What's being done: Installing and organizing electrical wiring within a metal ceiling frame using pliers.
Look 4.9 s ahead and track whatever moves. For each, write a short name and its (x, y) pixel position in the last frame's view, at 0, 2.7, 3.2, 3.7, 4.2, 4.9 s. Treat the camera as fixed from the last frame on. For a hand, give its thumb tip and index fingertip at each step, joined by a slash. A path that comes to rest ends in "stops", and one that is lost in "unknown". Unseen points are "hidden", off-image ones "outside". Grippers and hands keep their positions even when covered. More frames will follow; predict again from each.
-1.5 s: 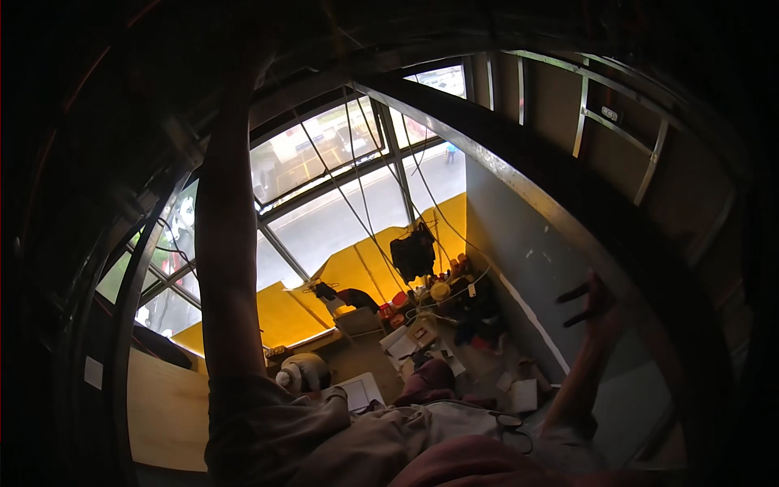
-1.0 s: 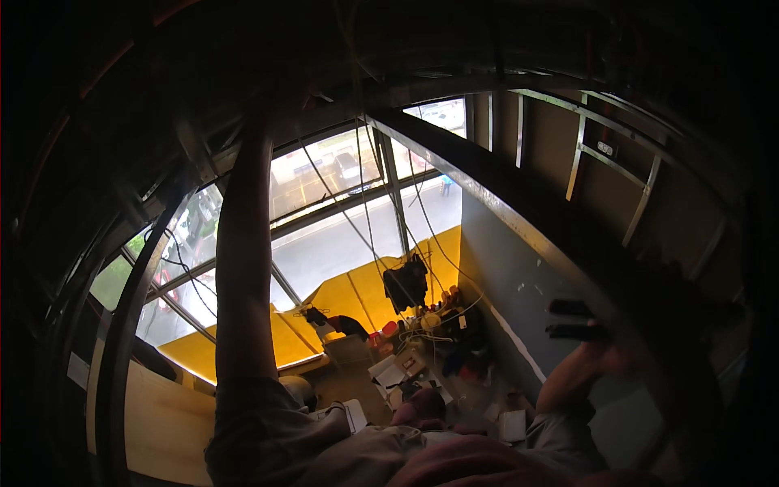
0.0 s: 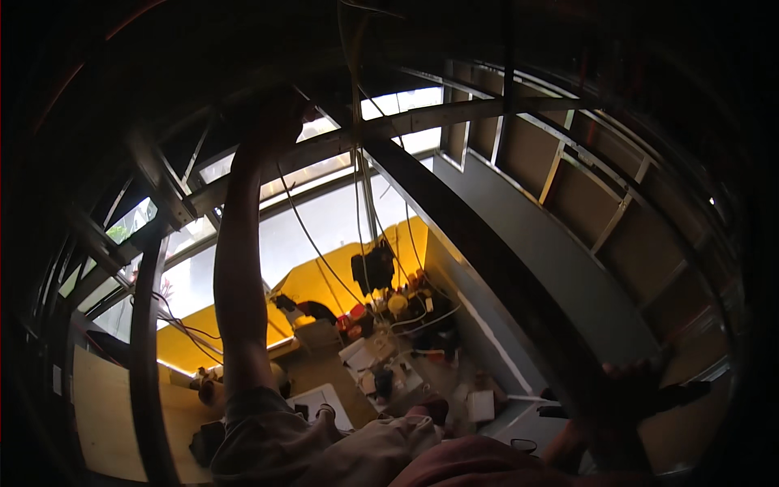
pliers with red and black handles: (633, 402) (618, 321) (579, 350) (561, 343) (586, 370) (586, 370)
long white electrical wire: (359, 201) (359, 201) (359, 201) (359, 201) (359, 201) (358, 134)
right hand: (597, 374)/(607, 378) (620, 357)/(634, 309) (592, 376)/(611, 327) (580, 380)/(603, 314) (582, 210)/(574, 161) outside/(379, 0)

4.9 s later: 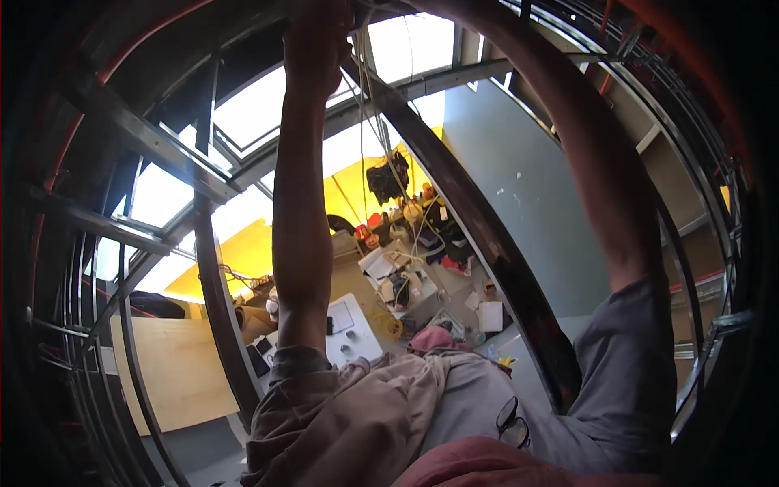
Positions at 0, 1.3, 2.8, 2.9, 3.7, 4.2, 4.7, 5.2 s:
long white electrical wire: (364, 97) (362, 77) (370, 69) (363, 70) (364, 104) (375, 74) (374, 76) (414, 106)
right hand: outside outside outside outside outside outside outside (543, 85)/(526, 51)

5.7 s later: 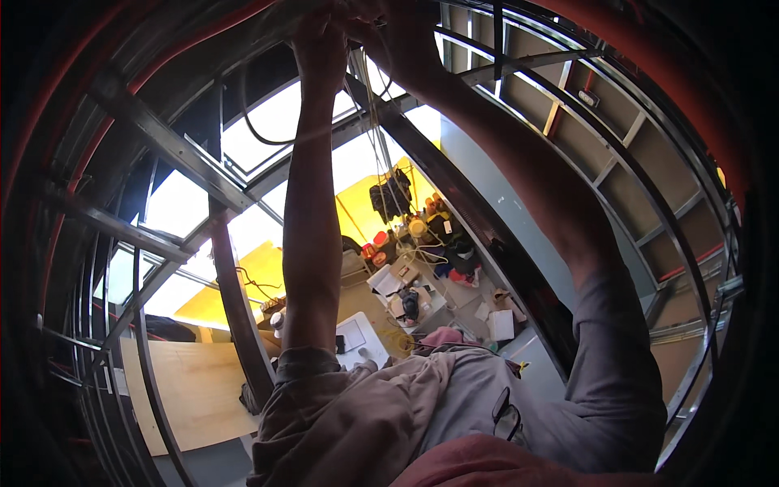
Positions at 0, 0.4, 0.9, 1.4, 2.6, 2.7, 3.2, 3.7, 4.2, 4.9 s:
long white electrical wire: (280, 142) (333, 150) (294, 136) (387, 125) (394, 143) (394, 144) (450, 92) (544, 90) (493, 96) (612, 149)
left hand: (341, 9)/(344, 7) (340, 20)/(335, 10) (327, 17)/(323, 6) (331, 17)/(335, 19) (343, 21)/(340, 1) (338, 23)/(335, 3) (338, 6)/outside (353, 2)/outside (342, 10)/(342, 11) (335, 10)/(340, 14)
right hand: (339, 22)/outside (381, 11)/(377, 1) (341, 41)/(346, 34) (344, 103)/(352, 106) (361, 55)/(356, 44) (363, 57)/(358, 43) (673, 211)/(650, 209) (612, 171)/(587, 158) (452, 53)/(437, 47) (685, 210)/(681, 222)

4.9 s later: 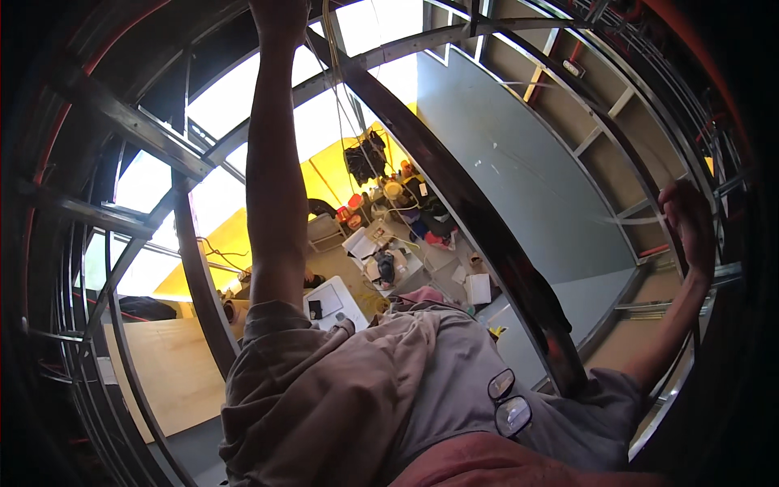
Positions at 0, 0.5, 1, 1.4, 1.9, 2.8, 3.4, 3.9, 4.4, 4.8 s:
pliers with red and black handles: (542, 300) (542, 300) (542, 300) (542, 300) (542, 300) (542, 300) (542, 300) (533, 293) (524, 217) (526, 178)
long white electrical wire: (596, 110) (314, 199) (433, 36) (410, 1) (443, 68) (369, 81) (384, 131) (380, 94) (345, 89) (336, 70)
left hand: outside outside (276, 15)/(278, 17) (274, 80)/(262, 55) (283, 37)/(275, 12) (342, 58)/(359, 41) (316, 26)/(315, 15) (327, 6)/outside outside outside
right hand: (674, 187)/(669, 198) (416, 237)/(377, 193) (370, 282)/(351, 272) (440, 133)/(421, 124) outside (396, 71)/(383, 66) (397, 90)/(395, 83) (522, 276)/(527, 255) (553, 232)/(555, 216) (567, 169)/(520, 176)

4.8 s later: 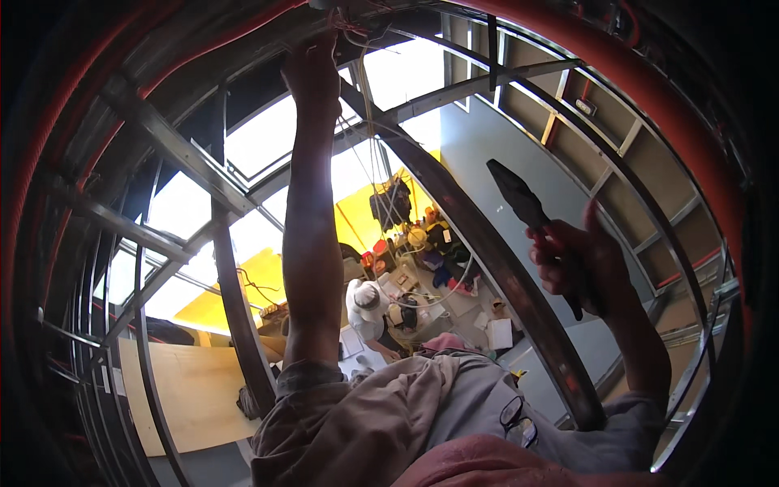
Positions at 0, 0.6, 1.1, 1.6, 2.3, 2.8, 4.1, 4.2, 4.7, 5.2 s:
pliers with red and black handles: (537, 225) (430, 72) (406, 61) (390, 67) (383, 64) (386, 49) (381, 40) (381, 42) (345, 50) (376, 62)
long white electrical wire: (371, 125) (374, 150) (371, 149) (363, 152) (365, 156) (372, 161) (375, 154) (377, 157) (367, 154) (371, 159)
left hand: (334, 31)/(332, 32) (341, 52)/(339, 58) (339, 50)/(342, 47) (334, 50)/(338, 50) (342, 51)/(347, 48) (351, 52)/(347, 47) (356, 49)/(355, 51) (362, 49)/(358, 51) (341, 62)/(340, 65) (341, 60)/(342, 57)
right hand: (574, 213)/(534, 222) (443, 83)/(438, 86) (418, 70)/(413, 62) (412, 86)/(411, 83) (401, 80)/(406, 77) (406, 54)/(412, 53) (384, 41)/(396, 40) (387, 39)/(397, 35) (389, 30)/(401, 31) (400, 80)/(390, 70)

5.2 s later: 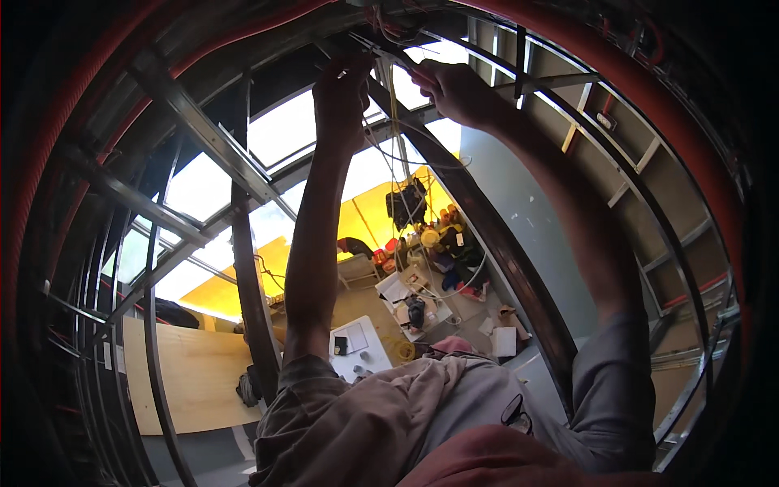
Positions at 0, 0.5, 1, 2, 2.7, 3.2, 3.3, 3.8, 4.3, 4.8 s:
pliers with red and black handles: (404, 63) (402, 67) (389, 53) (412, 70) (485, 130) (443, 86) (440, 87) (443, 85) (435, 100) (447, 99)
long white electrical wire: (396, 158) (399, 161) (401, 163) (398, 168) (418, 152) (416, 157) (413, 158) (416, 160) (413, 160) (419, 160)
left hand: (372, 59)/(373, 56) (371, 62)/(372, 60) (383, 63)/(380, 63) (374, 63)/(374, 61) (388, 66)/(384, 49) (386, 65)/(387, 51) (383, 65)/(383, 52) (385, 64)/(387, 51) (384, 64)/(384, 46) (392, 63)/(396, 47)
right hand: (428, 83)/(417, 73) (427, 82)/(420, 73) (422, 71)/(437, 55) (420, 84)/(436, 87) (491, 148)/(490, 154) (468, 113)/(454, 97) (464, 111)/(450, 94) (466, 108)/(460, 98) (443, 121)/(436, 122) (451, 117)/(448, 116)

